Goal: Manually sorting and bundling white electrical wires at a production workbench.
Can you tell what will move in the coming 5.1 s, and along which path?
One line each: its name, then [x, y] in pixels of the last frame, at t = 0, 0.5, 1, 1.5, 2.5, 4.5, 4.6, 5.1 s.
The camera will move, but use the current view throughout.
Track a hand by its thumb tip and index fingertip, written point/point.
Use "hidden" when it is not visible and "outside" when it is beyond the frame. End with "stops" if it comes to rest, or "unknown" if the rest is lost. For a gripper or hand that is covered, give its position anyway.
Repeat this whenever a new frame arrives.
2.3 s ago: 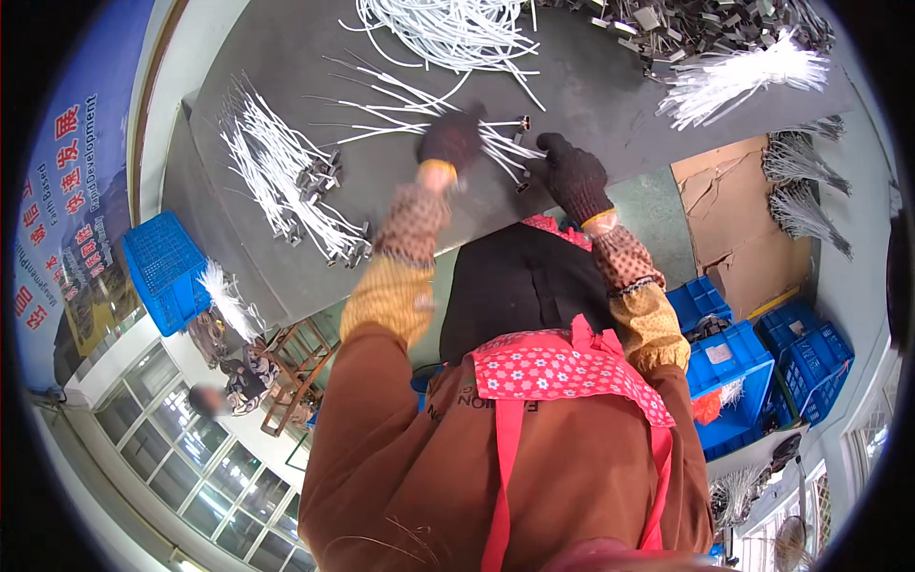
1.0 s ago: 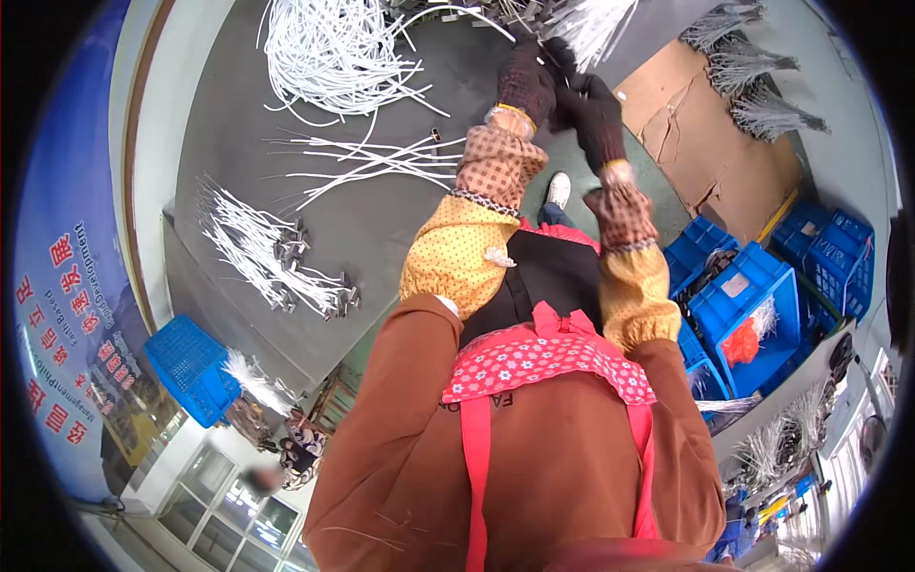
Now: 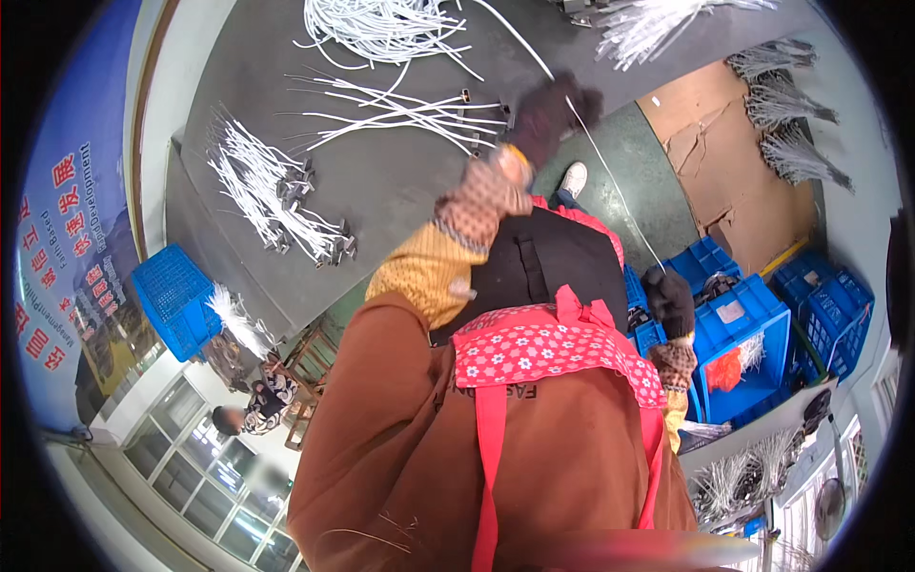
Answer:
white sleeve tube: [508, 27] [394, 76] hidden hidden hidden hidden hidden hidden
thin wire with metal clip: [606, 169] [465, 107] hidden hidden hidden hidden hidden hidden
white sleeve tube: hidden hidden [411, 6] [471, 2] [500, 19] hidden hidden hidden
thin wire with metal clip: hidden hidden hidden outside [630, 161] hidden hidden hidden
white sleeve tube: hidden hidden hidden hidden hidden [398, 14] [394, 31] [365, 41]
left hand: [583, 99]/[589, 101] [463, 116]/[459, 95] [420, 22]/[425, 21] [513, 51]/[523, 72] [534, 36]/[556, 34] [394, 12]/[411, 19] [399, 32]/[419, 34] [403, 71]/[414, 62]
right hand: [658, 276]/[653, 276] [498, 133]/[510, 117] [575, 26]/[593, 12] [601, 0]/outside [678, 320]/[683, 331] [522, 97]/[531, 77] [567, 41]/[579, 25] outside

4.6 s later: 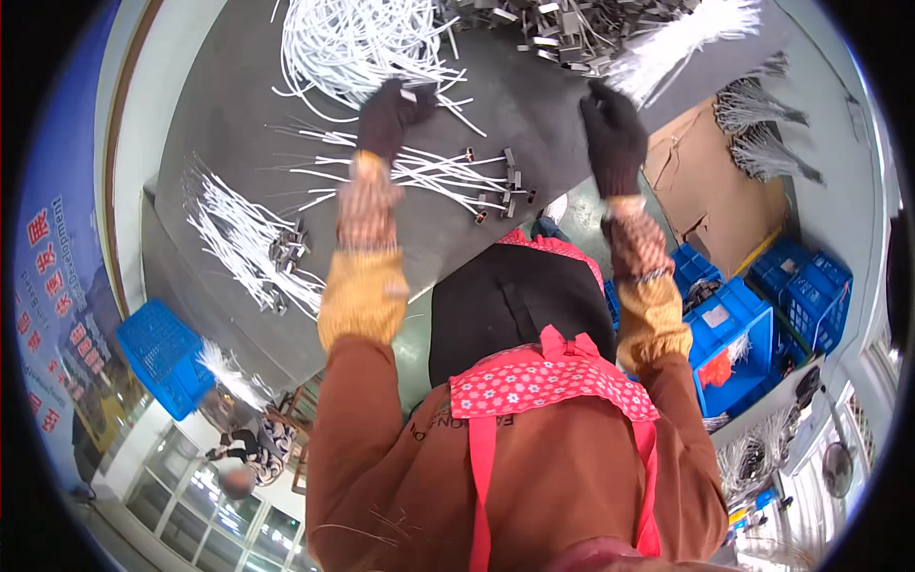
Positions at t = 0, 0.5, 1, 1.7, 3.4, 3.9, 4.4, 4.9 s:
white sleeve tube: [407, 74] [405, 104] [506, 69] [557, 83] [402, 146] hidden hidden hidden
thin wire with metal clip: hidden [613, 30] [614, 62] [632, 199] [492, 178] hidden hidden hidden
white sleeve tube: hidden hidden hidden hidden hidden [474, 56] [417, 139] [488, 66]
left hand: [414, 77]/[433, 80] [450, 147]/[453, 130] [537, 102]/[551, 113] [557, 57]/[571, 61] [490, 179]/[489, 176] [471, 68]/[471, 71] [525, 220]/[540, 188] [561, 105]/[560, 107]
right hand: [594, 106]/[606, 89] [625, 41]/[629, 39] [619, 69]/[608, 79] [680, 337]/[681, 338] [506, 193]/[512, 176] [547, 207]/[551, 184] [626, 53]/[637, 42] [619, 76]/[614, 72]

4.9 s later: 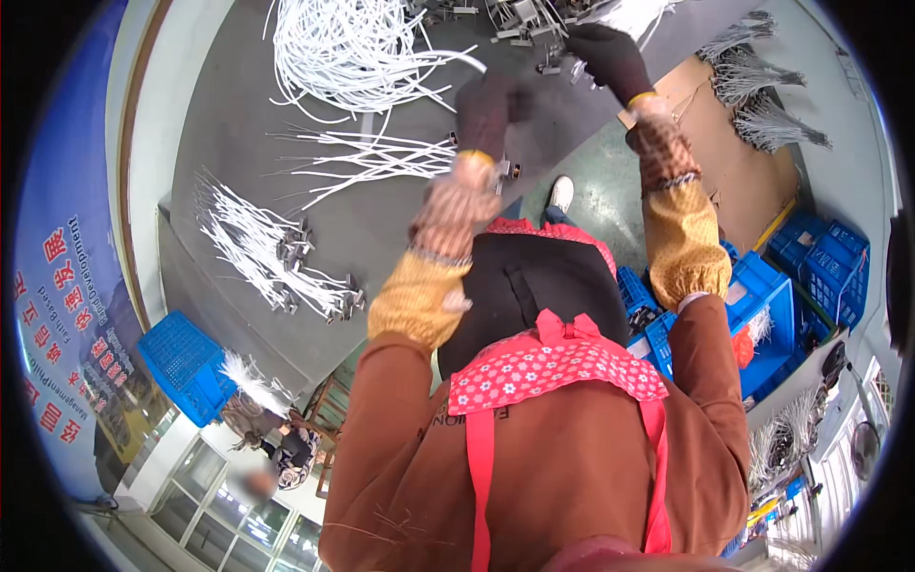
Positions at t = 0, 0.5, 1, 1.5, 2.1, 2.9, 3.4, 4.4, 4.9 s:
white sleeve tube: [436, 56] [468, 27] [482, 24] [505, 51] [426, 145] hidden hidden hidden hidden
thin wire with metal clip: [560, 29] [588, 92] [632, 171] [621, 178] [548, 201] hidden hidden hidden hidden
white sleeve tube: hidden hidden hidden hidden hidden [423, 64] [464, 46] [504, 46] [502, 52]
thin wire with metal clip: hidden hidden hidden hidden hidden hidden [560, 55] [604, 159] [619, 150]
left hand: [512, 77]/[515, 81] [542, 24]/[554, 27] [539, 47]/[537, 40] [531, 70]/[534, 56] [546, 193]/[551, 188] [460, 66]/[454, 67] [501, 105]/[519, 118] [494, 17]/[514, 21] [498, 26]/[517, 29]
right hand: [567, 39]/[565, 37] [612, 145]/[607, 149] [693, 326]/[699, 326] [693, 316]/[690, 320] [556, 200]/[549, 202] [470, 187]/[465, 163] [555, 69]/[571, 66] [681, 301]/[674, 296] [692, 293]/[681, 299]

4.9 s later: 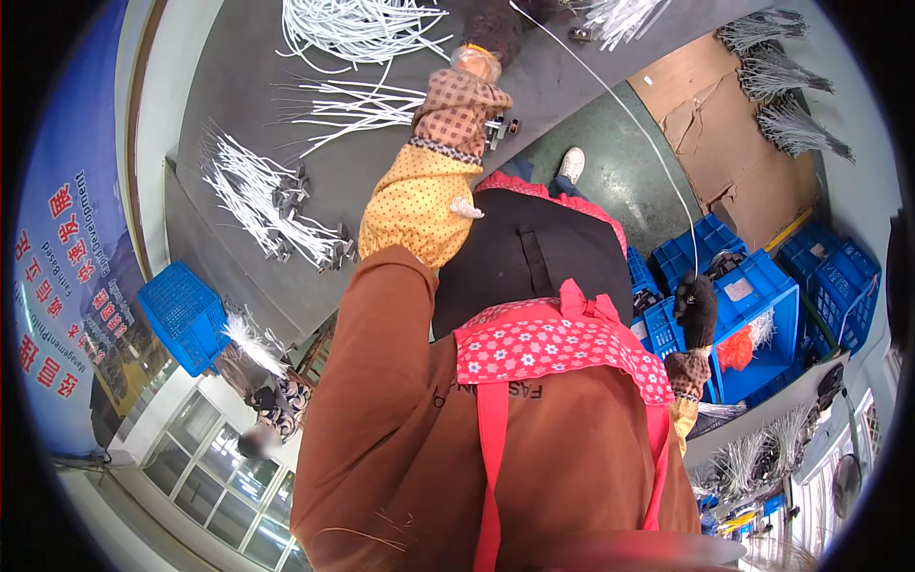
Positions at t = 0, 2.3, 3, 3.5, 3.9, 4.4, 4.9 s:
white sleeve tube: hidden [481, 2] [518, 47] [445, 48] [314, 50] [364, 66] [347, 76]
thin wire with metal clip: hidden [637, 138] [611, 167] [548, 149] [439, 113] [452, 102] [453, 107]
left hand: outside [527, 8]/[550, 6] [630, 127]/[639, 148] [504, 92]/[512, 78] [363, 50]/[385, 32] [406, 67]/[444, 66] [365, 46]/[409, 35]
right hand: [695, 279]/[683, 285] [682, 295]/[676, 295] [626, 202]/[620, 201] [574, 144]/[562, 148] [459, 115]/[458, 138] [460, 83]/[461, 107] [464, 117]/[460, 103]

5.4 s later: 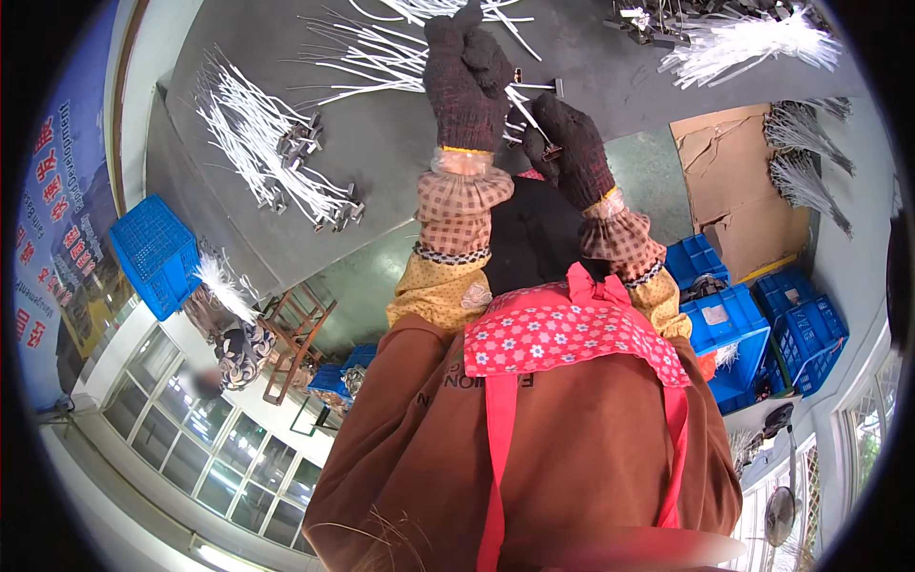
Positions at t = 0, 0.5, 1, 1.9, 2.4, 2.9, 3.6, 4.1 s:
thin wire with metal clip: [535, 126] [498, 80] hidden hidden hidden hidden hidden hidden
white sleeve tube: hidden hidden outside outside [564, 11] [582, 4] [465, 60] hidden
thin wire with metal clip: hidden hidden hidden [684, 5] [670, 154] [671, 161] [597, 157] [541, 106]
left hand: [429, 25]/[474, 14] [452, 67]/[447, 67] outside [487, 47]/[518, 24] [626, 25]/[644, 34] [601, 2]/[622, 17] [589, 141]/[593, 123] outside
right hand: [548, 106]/[530, 129] [502, 99]/[505, 82] [515, 120]/[517, 102] [684, 17]/[690, 15] [670, 276]/[665, 277] [693, 307]/[688, 307] [616, 184]/[606, 186] [547, 115]/[547, 107]

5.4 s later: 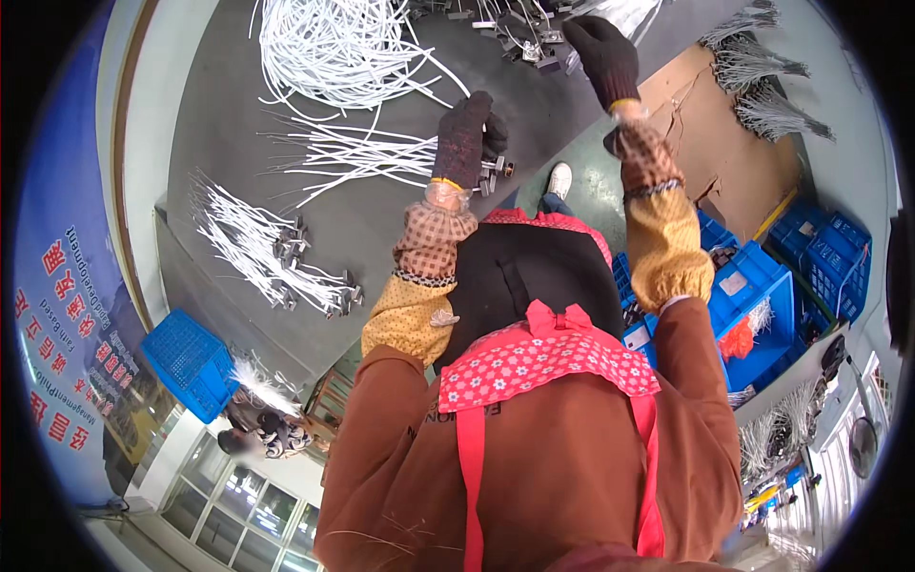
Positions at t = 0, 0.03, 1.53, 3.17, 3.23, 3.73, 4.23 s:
white sleeve tube: [432, 60] [432, 60] [522, 54] hidden hidden hidden hidden
thin wire with metal clip: [558, 19] [561, 26] [631, 164] hidden hidden hidden hidden
white sleeve tube: hidden hidden hidden [359, 84] [368, 97] [462, 18] [451, 32]
thin wire with metal clip: hidden hidden hidden hidden hidden [523, 42] [573, 134]
left hand: [483, 96]/[496, 124] [483, 98]/[497, 125] [512, 23]/[526, 24] [357, 72]/[377, 84] [358, 98]/[383, 98] [461, 101]/[478, 97] [516, 46]/[529, 48]
right hand: [561, 24]/[566, 25] [563, 31]/[575, 31] [701, 298]/[694, 301] [546, 107]/[552, 93] [551, 81]/[559, 70] [535, 67]/[536, 72] [611, 212]/[612, 205]

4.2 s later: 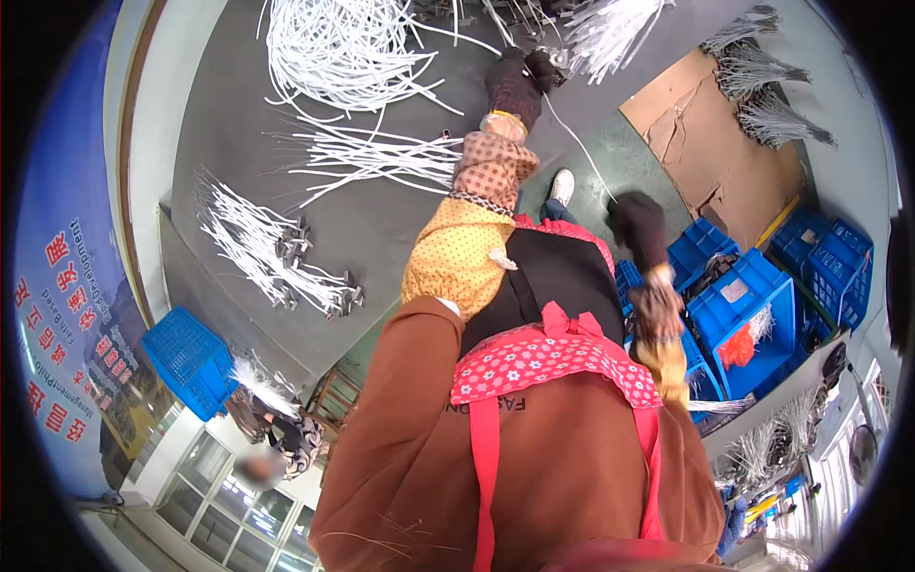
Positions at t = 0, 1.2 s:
white sleeve tube: [455, 34] [423, 137]
thin wire with metal clip: [575, 137] [563, 203]
left hand: [519, 49]/[533, 51] [559, 211]/[569, 201]
right hand: [612, 216]/[613, 209] [574, 206]/[568, 215]

